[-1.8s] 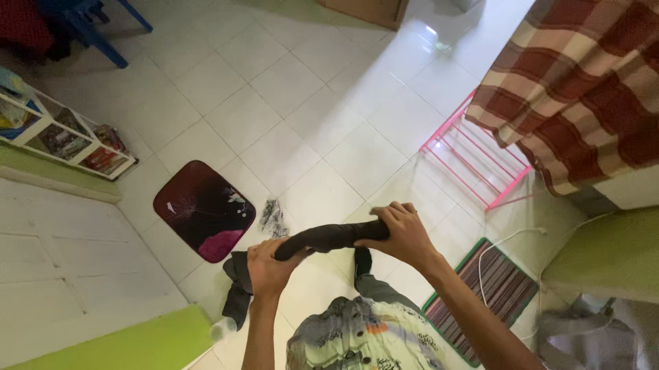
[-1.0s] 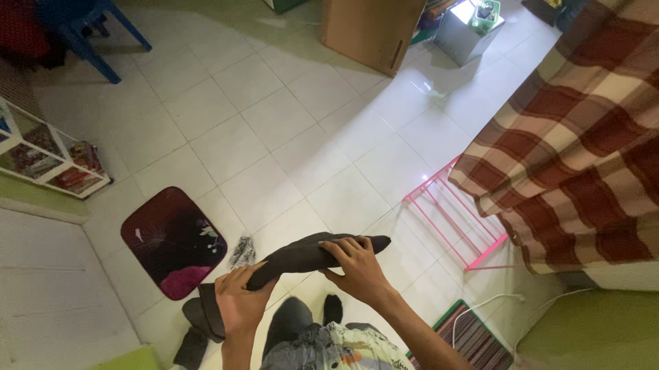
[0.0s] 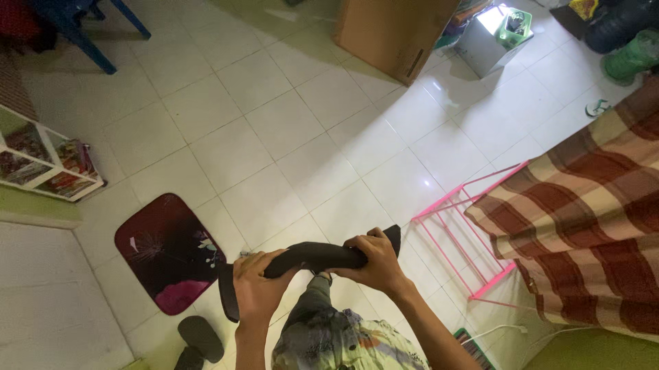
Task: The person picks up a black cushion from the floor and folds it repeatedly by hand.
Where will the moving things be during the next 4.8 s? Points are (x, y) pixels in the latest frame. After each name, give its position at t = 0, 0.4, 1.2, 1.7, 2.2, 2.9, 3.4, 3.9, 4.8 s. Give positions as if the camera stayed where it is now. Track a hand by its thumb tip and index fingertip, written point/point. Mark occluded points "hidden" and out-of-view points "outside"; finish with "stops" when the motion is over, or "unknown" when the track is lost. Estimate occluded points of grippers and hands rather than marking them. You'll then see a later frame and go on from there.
black cushion: (313, 256) (297, 202) (287, 146) (292, 95) (302, 51) (283, 20) outside outside outside
left hand: (299, 268)/(286, 253) (286, 210)/(273, 198) (278, 155)/(262, 145) (282, 102)/(267, 96) (292, 58)/(276, 52) (272, 30)/(259, 25) outside outside outside
right hand: (333, 271)/(347, 249) (317, 216)/(330, 198) (307, 158)/(319, 141) (310, 102)/(321, 86) (319, 60)/(329, 47) (297, 25)/(307, 14) outside outside outside

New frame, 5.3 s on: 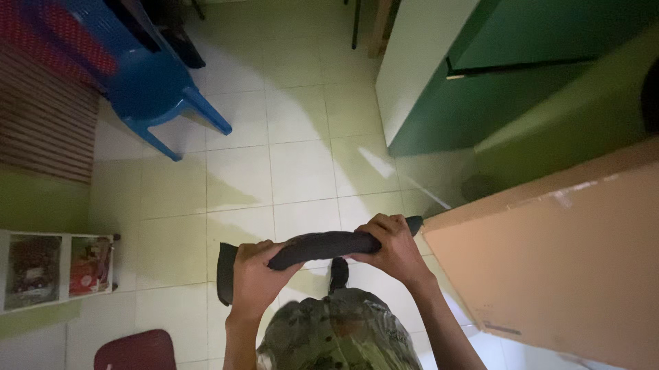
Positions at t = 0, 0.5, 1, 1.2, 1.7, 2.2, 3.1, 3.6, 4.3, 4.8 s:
black cushion: (320, 246) (322, 205) (317, 159) (312, 136) (290, 83) (275, 50) outside outside outside outside
left hand: (300, 261)/(294, 242) (306, 224)/(296, 205) (300, 167)/(289, 155) (295, 144)/(285, 130) (271, 86)/(261, 76) (254, 48)/(244, 37) outside outside outside outside
right hand: (349, 260)/(359, 234) (353, 216)/(361, 188) (347, 173)/(358, 151) (344, 151)/(355, 132) (325, 102)/(333, 82) (310, 71)/(320, 50) outside outside outside outside

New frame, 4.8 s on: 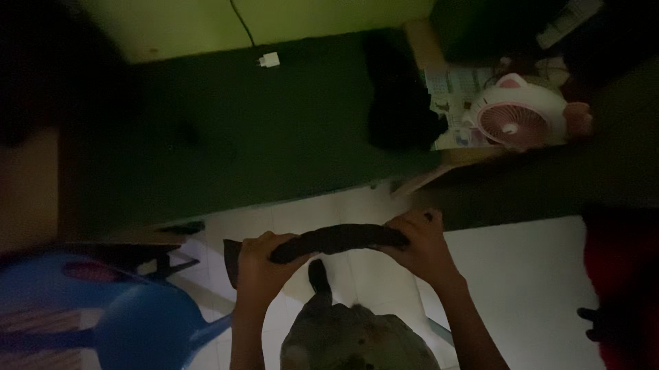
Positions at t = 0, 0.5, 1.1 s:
black cushion: (335, 238) (313, 188) (312, 144)
left hand: (311, 255)/(294, 237) (286, 204)/(268, 184) (289, 137)/(268, 122)
right hand: (380, 250)/(390, 225) (363, 203)/(369, 178) (362, 139)/(367, 116)

